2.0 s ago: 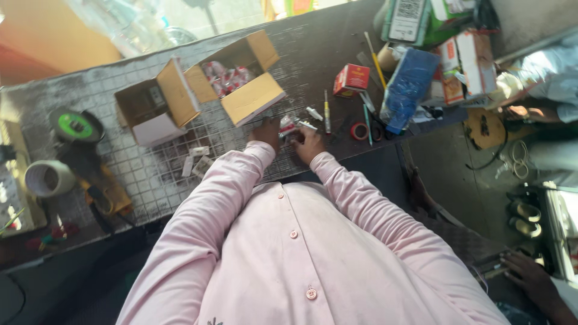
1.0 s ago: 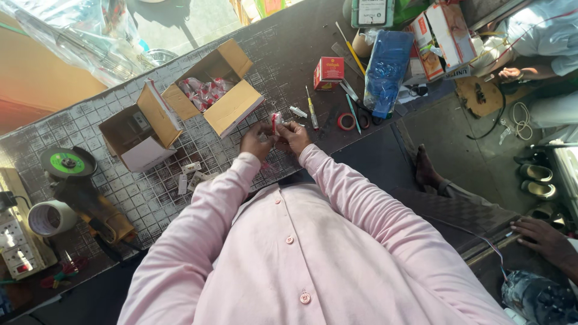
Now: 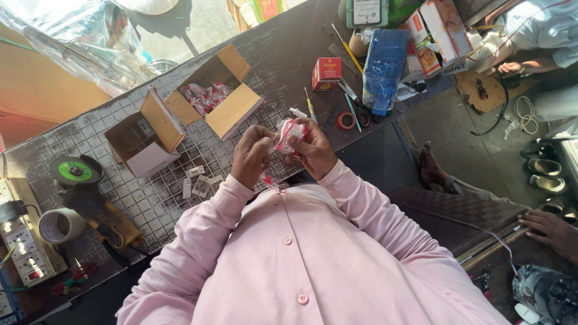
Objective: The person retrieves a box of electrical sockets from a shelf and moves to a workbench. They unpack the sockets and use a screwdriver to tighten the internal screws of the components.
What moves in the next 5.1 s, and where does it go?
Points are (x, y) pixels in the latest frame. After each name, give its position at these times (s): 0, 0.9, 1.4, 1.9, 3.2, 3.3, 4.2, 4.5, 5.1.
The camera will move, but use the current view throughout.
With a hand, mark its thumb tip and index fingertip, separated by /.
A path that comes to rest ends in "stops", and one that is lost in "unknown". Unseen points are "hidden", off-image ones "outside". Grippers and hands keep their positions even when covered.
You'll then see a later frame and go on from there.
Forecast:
clear and pink plastic packet: (289, 135) (269, 144) (240, 155) (226, 167) (211, 210) (203, 221) (202, 184) (252, 141) (224, 82)
empty clear and pink wrapper: (273, 182) (273, 182) (273, 182) (273, 182) (224, 218) (214, 228) hidden hidden hidden
small white switch: (297, 125) (297, 125) (297, 125) (287, 118) (295, 115) stops
left hand: (267, 137)/(272, 136) (253, 133)/(261, 137) (228, 146)/(233, 154) (201, 171)/(204, 161) (200, 212)/(196, 202) (191, 214)/(187, 206) (168, 181)/(158, 173) (237, 148)/(243, 130) outside
right hand: (292, 137)/(292, 122) (295, 138)/(285, 127) (268, 134)/(266, 126) (281, 112)/(278, 110) (269, 154)/(266, 145) (267, 152)/(267, 143) (242, 161)/(232, 146) (246, 146)/(241, 139) (295, 152)/(290, 151)

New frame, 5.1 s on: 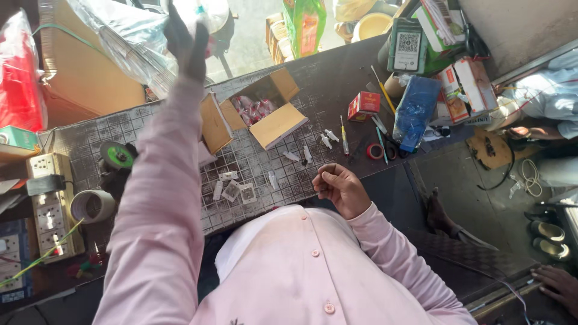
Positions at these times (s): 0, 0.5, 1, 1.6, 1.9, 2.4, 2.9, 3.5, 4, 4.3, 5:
clear and pink plastic packet: (274, 101) (260, 54) (260, 54) hidden hidden hidden hidden hidden hidden hidden hidden
red and grey cardboard box of switch packets: (260, 109) (263, 110) (284, 124) (280, 121) (274, 115) (279, 120) stops
red and grey cardboard box of sockets: (207, 131) (207, 131) (207, 131) (207, 131) (207, 131) (207, 131) (179, 135) (190, 156) (199, 157) (203, 159) (200, 148)
left hand: (205, 19)/outside (239, 103)/(228, 100) (263, 119)/(257, 95) (275, 133)/(272, 110) (272, 137)/(265, 114) (252, 149)/(245, 135) (183, 133)/(177, 110) (186, 170)/(178, 136) (199, 161)/(190, 141) (193, 154)/(189, 142) (242, 198)/(240, 180)
right hand: (326, 173)/(322, 172) (311, 130)/(313, 125) (289, 118)/(284, 117) (280, 104)/(294, 71) (256, 123)/(262, 89) (253, 122)/(263, 95) (203, 135)/(179, 101) (183, 162)/(160, 131) (195, 155)/(169, 135) (194, 142)/(187, 134) (331, 183)/(335, 172)

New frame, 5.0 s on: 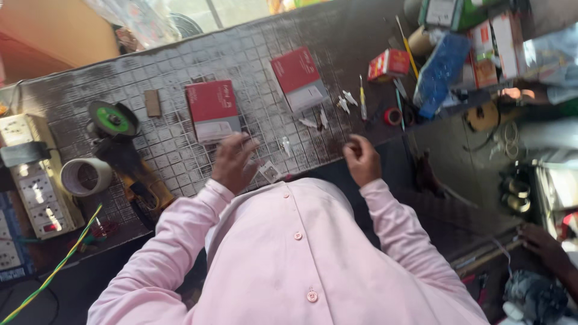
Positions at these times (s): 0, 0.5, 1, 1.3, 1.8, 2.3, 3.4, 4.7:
yellow tester screwdriver: (362, 97) (362, 97) (365, 98) (373, 125) (420, 202) (450, 218) (452, 209) (439, 211)
small white switch: (308, 123) (308, 123) (309, 125) (321, 138) (384, 156) (416, 167) (430, 173) (444, 178)
left hand: (257, 163)/(255, 145) (272, 163)/(274, 146) (311, 124)/(311, 114) (320, 136)/(323, 126) (386, 162)/(394, 145) (416, 171)/(425, 155) (421, 190)/(450, 160) (428, 189)/(468, 160)
right hand: (348, 148)/(352, 137) (349, 192)/(352, 184) (356, 112)/(360, 102) (369, 142)/(374, 121) (426, 216)/(424, 204) (439, 230)/(455, 225) (441, 222)/(457, 219) (432, 225)/(437, 215)

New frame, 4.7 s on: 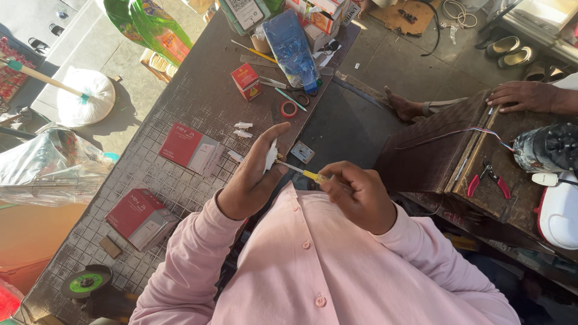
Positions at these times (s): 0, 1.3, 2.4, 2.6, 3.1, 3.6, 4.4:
yellow tester screwdriver: (310, 175) (323, 169) (316, 167) (316, 167) (316, 171) stops
small white switch: (271, 155) (248, 137) hidden hidden hidden hidden hidden
small white switch: (236, 156) hidden (269, 149) (270, 151) stops
left hand: (283, 167)/(287, 123) (248, 141)/(256, 136) (280, 163)/(281, 129) (291, 166)/(286, 126) (289, 170)/(289, 128) (288, 174)/(290, 128) (284, 171)/(285, 124)
right hand: (321, 188)/(322, 175) (333, 177)/(326, 172) (327, 178)/(328, 162) (328, 178)/(328, 161) (328, 180)/(328, 166) (328, 183)/(326, 169) (336, 177)/(322, 176)

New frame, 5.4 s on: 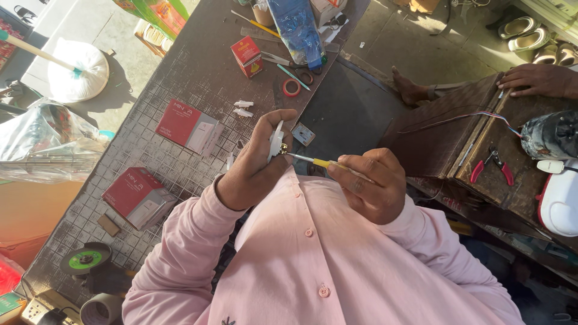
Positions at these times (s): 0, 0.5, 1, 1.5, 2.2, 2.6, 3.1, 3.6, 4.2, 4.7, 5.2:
yellow tester screwdriver: (321, 162) (321, 166) (313, 168) (325, 163) (338, 180) (335, 155) (320, 152) (322, 155) (319, 159) (317, 163) (317, 171)
small white switch: (244, 104) (244, 104) (244, 104) (244, 104) (253, 97) (271, 87) (272, 122) (282, 116) (275, 121) (286, 125) (301, 135)
small white switch: (243, 112) (243, 112) (243, 112) (243, 112) (262, 120) (273, 125) (277, 134) (281, 133) (280, 137) (282, 139) (290, 145)
left hand: (287, 162)/(294, 114) (281, 161)/(298, 120) (274, 163)/(290, 132) (239, 157)/(240, 140) (251, 104)/(237, 92) (269, 108)/(264, 107) (284, 152)/(269, 128) (288, 151)/(271, 126) (286, 155)/(276, 132) (287, 158)/(278, 137) (290, 164)/(283, 143)
right hand: (339, 170)/(331, 166) (330, 173)/(333, 161) (324, 171)/(316, 170) (335, 168)/(327, 164) (349, 189)/(345, 178) (344, 164)/(341, 150) (326, 164)/(332, 151) (328, 167)/(333, 151) (329, 168)/(332, 155) (323, 172)/(325, 167) (326, 178)/(326, 177)

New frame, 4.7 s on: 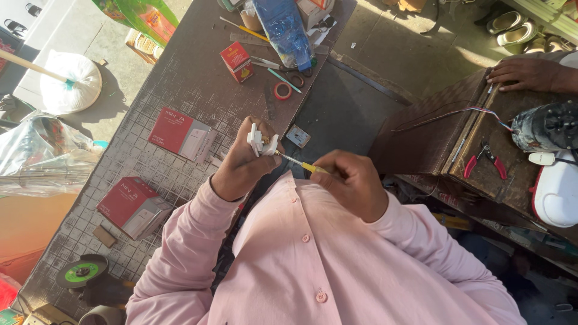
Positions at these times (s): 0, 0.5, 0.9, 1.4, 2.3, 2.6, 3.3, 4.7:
left hand: (278, 163)/(268, 142) (281, 169)/(273, 148) (280, 159)/(268, 139) (279, 159)/(266, 140) (279, 162)/(268, 145) (281, 162)/(270, 145) (271, 160)/(261, 144) (280, 165)/(278, 155)
right hand: (315, 175)/(318, 170) (318, 181)/(319, 180) (329, 173)/(321, 169) (321, 176)/(323, 158) (319, 174)/(316, 165) (318, 177)/(321, 170) (315, 173)/(308, 189) (319, 178)/(321, 161)

